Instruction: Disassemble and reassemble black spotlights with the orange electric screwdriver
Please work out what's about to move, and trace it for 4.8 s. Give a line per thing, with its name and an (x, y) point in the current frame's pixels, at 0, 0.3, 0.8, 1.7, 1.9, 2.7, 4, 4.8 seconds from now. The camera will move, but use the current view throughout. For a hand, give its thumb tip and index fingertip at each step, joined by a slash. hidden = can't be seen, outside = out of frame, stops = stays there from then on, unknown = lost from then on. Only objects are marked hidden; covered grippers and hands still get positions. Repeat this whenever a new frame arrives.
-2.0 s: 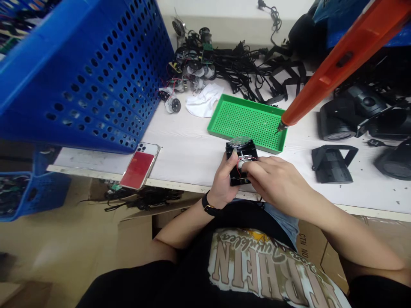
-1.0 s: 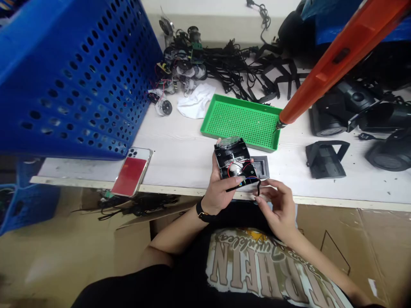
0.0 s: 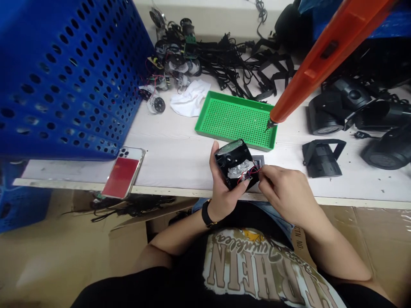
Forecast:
black spotlight body with lens and wiring: (236, 164) (228, 159) (226, 160) (234, 157) (233, 157) (234, 156) (245, 157) (243, 159)
left hand: (252, 181)/(212, 144) (246, 171)/(202, 141) (246, 171)/(197, 145) (249, 172)/(223, 131) (250, 172)/(218, 132) (250, 171)/(224, 134) (254, 172)/(241, 135) (255, 172)/(233, 137)
right hand: (262, 178)/(264, 185) (256, 174)/(256, 179) (256, 173)/(252, 173) (259, 181)/(254, 177) (260, 179)/(256, 177) (259, 179)/(255, 176) (271, 174)/(269, 166) (304, 166)/(333, 153)

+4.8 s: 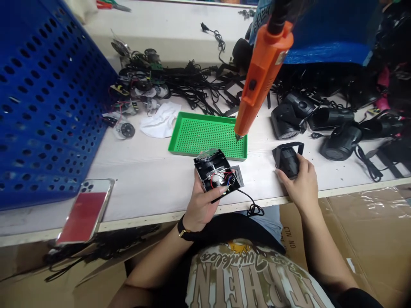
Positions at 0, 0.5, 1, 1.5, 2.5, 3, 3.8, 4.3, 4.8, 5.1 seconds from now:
black spotlight body with lens and wiring: (217, 174) (223, 180) (217, 177) (219, 175) (216, 179) (212, 174) (227, 199) stops
black half shell with bracket: (288, 160) (278, 172) (231, 187) (231, 187) (215, 177) (212, 173) (226, 201) (230, 210) (226, 205) (225, 206)
left hand: (228, 186)/(207, 154) (221, 191)/(206, 158) (203, 189)/(202, 165) (205, 190)/(200, 165) (215, 176)/(219, 166) (207, 168)/(219, 165) (228, 206)/(213, 171) (242, 225)/(216, 174) (243, 222)/(217, 173) (237, 214)/(217, 175)
right hand: (277, 170)/(298, 154) (264, 191)/(290, 159) (225, 204)/(246, 173) (225, 204)/(246, 173) (231, 204)/(238, 170) (238, 195)/(241, 188) (234, 200)/(232, 173) (252, 210)/(231, 171) (253, 189)/(231, 172) (245, 202)/(229, 171)

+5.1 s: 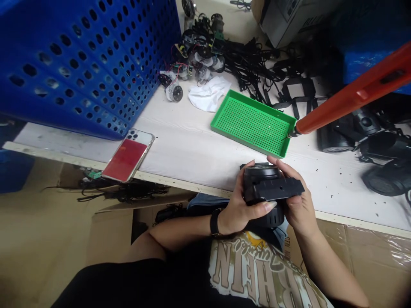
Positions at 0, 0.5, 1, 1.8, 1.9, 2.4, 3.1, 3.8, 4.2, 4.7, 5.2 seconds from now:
black spotlight body with lens and wiring: (264, 192) (268, 188) (262, 190) (225, 162) (226, 162) (233, 166) (236, 166) (239, 169) (238, 171) (251, 180) (246, 183)
black half shell with bracket: (267, 196) (269, 190) (264, 191) (226, 162) (228, 162) (234, 166) (238, 167) (241, 170) (240, 172) (252, 181) (247, 184)
orange electric screwdriver: (360, 92) (360, 92) (360, 92) (389, 102) (380, 126) (356, 166) (354, 191) hidden (351, 224) (348, 198) (401, 197)
left hand: (273, 208)/(255, 163) (280, 203)/(261, 162) (272, 200)/(251, 161) (223, 161)/(231, 149) (227, 163)/(233, 148) (237, 169)/(228, 148) (246, 168)/(233, 149) (252, 173)/(234, 151) (253, 176)/(234, 153) (265, 189)/(246, 160) (259, 191)/(240, 158)
right hand: (293, 199)/(275, 164) (290, 175)/(274, 164) (276, 177)/(261, 165) (325, 115)/(328, 106) (321, 129)/(320, 121) (366, 164)/(342, 143) (325, 177)/(321, 166) (316, 224)/(308, 200) (385, 224)/(380, 171) (345, 181)/(328, 172) (346, 174)/(347, 148)

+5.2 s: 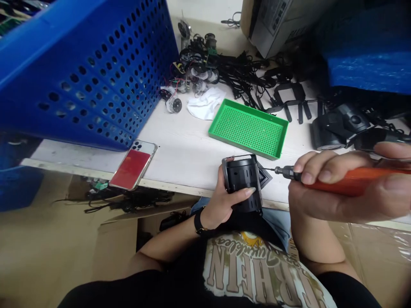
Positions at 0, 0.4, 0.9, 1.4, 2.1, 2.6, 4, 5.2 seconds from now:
black spotlight body with lens and wiring: (243, 184) (248, 184) (240, 177) (245, 176) (248, 182) (256, 203) (246, 187) (259, 190)
black half shell with bracket: (244, 185) (249, 185) (241, 178) (247, 177) (249, 183) (256, 203) (247, 188) (260, 193)
orange electric screwdriver: (356, 181) (367, 179) (377, 193) (374, 199) (369, 97) stops
left hand: (254, 190)/(236, 160) (261, 191)/(241, 161) (248, 183)/(232, 157) (258, 179)/(237, 155) (252, 189)/(233, 147) (260, 209)/(245, 157) (235, 172)/(257, 175) (268, 235)/(238, 160)
right hand: (319, 166)/(321, 145) (333, 166)/(322, 165) (401, 193)/(386, 161) (321, 192)/(327, 180) (293, 164)/(346, 136) (261, 199)/(280, 168) (270, 180)/(257, 158) (274, 178)/(257, 171)

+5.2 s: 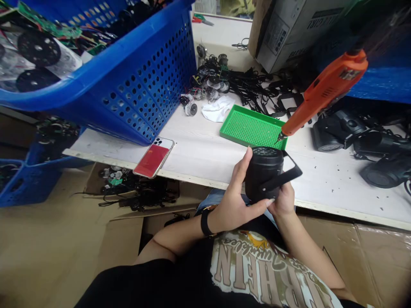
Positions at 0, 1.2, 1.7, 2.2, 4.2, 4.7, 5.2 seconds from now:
black spotlight body with lens and wiring: (265, 175) (158, 212) hidden hidden hidden hidden hidden
black half shell with bracket: (266, 178) (156, 215) hidden hidden hidden hidden hidden
black spotlight with bracket and power cord: (348, 125) (348, 125) (348, 125) (348, 125) hidden (287, 182) (252, 185)
black spotlight with bracket: (329, 135) (329, 135) (329, 135) (335, 134) (319, 136) stops
left hand: (273, 207)/(247, 148) (166, 216)/(173, 197) unknown
right hand: (278, 167)/(262, 162) (253, 201)/(261, 169) (369, 165)/(395, 158) (318, 142)/(336, 133) unknown

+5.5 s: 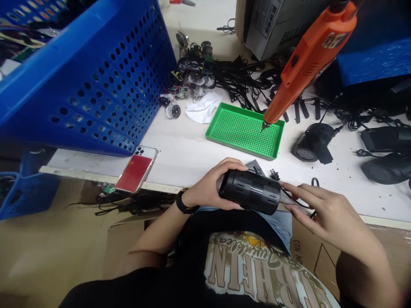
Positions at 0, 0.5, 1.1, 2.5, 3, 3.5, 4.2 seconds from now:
orange electric screwdriver: (307, 64) (307, 64) (350, 108) hidden hidden (346, 163) (341, 185)
black spotlight with bracket and power cord: (250, 192) (242, 187) (239, 191) (235, 192) (238, 192) stops
left hand: (242, 211)/(250, 172) (229, 179)/(237, 148) (236, 188)/(234, 161) (233, 189)/(230, 162) (234, 189)/(231, 162) (238, 189)/(233, 163) (238, 190)/(233, 162)
right hand: (289, 206)/(280, 184) (259, 209)/(257, 210) (346, 108)/(329, 81) unknown

